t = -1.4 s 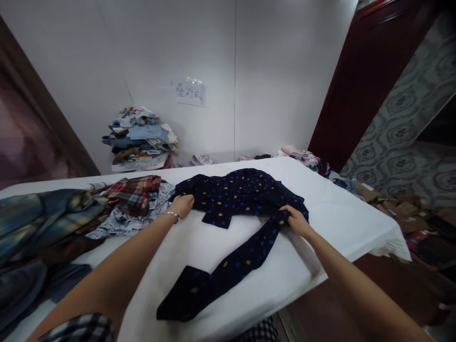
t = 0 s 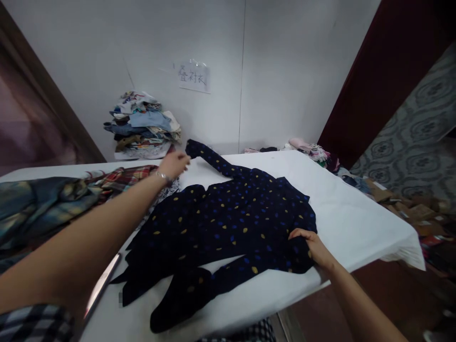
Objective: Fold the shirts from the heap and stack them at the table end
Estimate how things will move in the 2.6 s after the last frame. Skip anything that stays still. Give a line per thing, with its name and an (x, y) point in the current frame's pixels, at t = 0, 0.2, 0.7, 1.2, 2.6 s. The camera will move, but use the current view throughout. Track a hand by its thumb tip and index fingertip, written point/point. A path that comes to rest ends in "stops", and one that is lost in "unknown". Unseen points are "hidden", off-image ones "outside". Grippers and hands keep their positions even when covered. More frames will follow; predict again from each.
navy polka-dot shirt: (232, 217) (231, 218) (233, 229) (233, 231) (231, 223)
right hand: (296, 242)/(292, 243) (300, 241)/(296, 241) (317, 246)/(313, 246) (311, 253)/(308, 253) (331, 247)/(326, 235)

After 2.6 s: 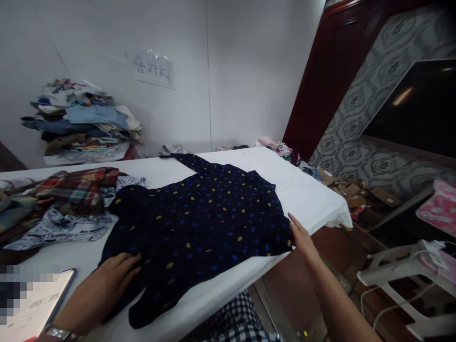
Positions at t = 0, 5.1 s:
left hand: (135, 270)/(145, 266) (108, 292)/(100, 294)
right hand: (290, 221)/(288, 214) (230, 228)/(224, 216)

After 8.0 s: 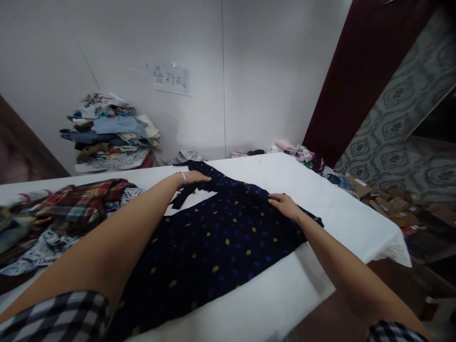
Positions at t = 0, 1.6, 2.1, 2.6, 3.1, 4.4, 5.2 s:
navy polka-dot shirt: (217, 239) (208, 241) (205, 237) (210, 242) (221, 248) (216, 252) (221, 249)
right hand: (269, 200)/(266, 199) (293, 228)/(285, 227) (300, 231)/(293, 229) (305, 218)/(314, 210) (316, 219)/(319, 208) (230, 181)/(231, 183) (221, 197)/(220, 196)

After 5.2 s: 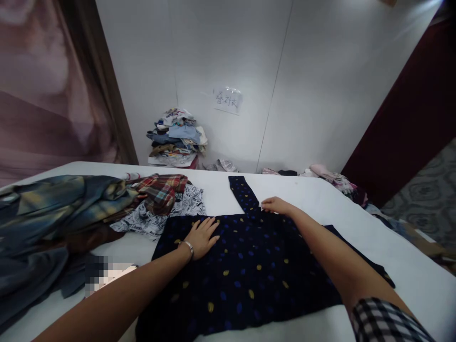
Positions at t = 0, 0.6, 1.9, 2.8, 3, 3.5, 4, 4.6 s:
navy polka-dot shirt: (256, 261) (255, 266) (255, 254) (264, 276) (267, 279) (260, 277) (257, 268) (260, 272)
left hand: (217, 236)/(219, 224) (218, 237)/(219, 225) (207, 225)/(208, 215) (199, 268)/(203, 270) (214, 269)/(209, 262) (215, 261)/(223, 261) (189, 250)/(199, 259) outside
right hand: (262, 208)/(260, 208) (249, 179)/(248, 181) unknown

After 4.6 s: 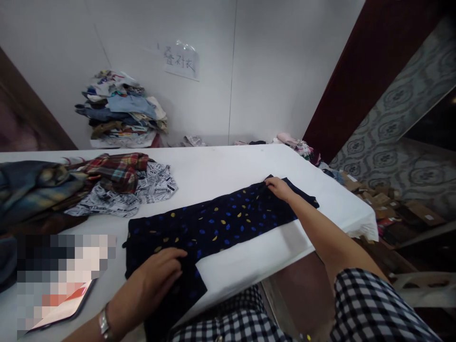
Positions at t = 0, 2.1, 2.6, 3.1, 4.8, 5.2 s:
navy polka-dot shirt: (227, 219) (223, 218) (227, 221) (242, 217) (254, 211) (258, 208)
right hand: (271, 186)/(264, 186) (280, 182)/(283, 180) (277, 174)/(281, 169) (241, 205)/(241, 195) (232, 217)/(232, 201) (239, 217)/(243, 195)

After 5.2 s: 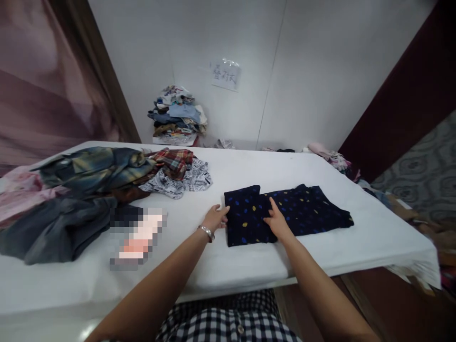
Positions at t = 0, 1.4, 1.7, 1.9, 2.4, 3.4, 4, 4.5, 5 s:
navy polka-dot shirt: (285, 211) (271, 213) (271, 210) (269, 211) (272, 212) (261, 216) (267, 217) stops
left hand: (229, 206)/(221, 205) (223, 191)/(222, 194) (220, 194)/(216, 196) (224, 203)/(214, 197) (223, 206)/(211, 196) (227, 193)/(222, 184) (226, 202)/(220, 199) (231, 199)/(225, 193) (233, 193)/(232, 200)
right hand: (264, 216)/(270, 196) (226, 237)/(219, 233) (239, 221)/(236, 208) (239, 222)/(242, 207) (233, 204)/(239, 192) (239, 198)/(225, 199) (271, 215)/(269, 204) (273, 223)/(278, 205) (275, 226)/(273, 210)

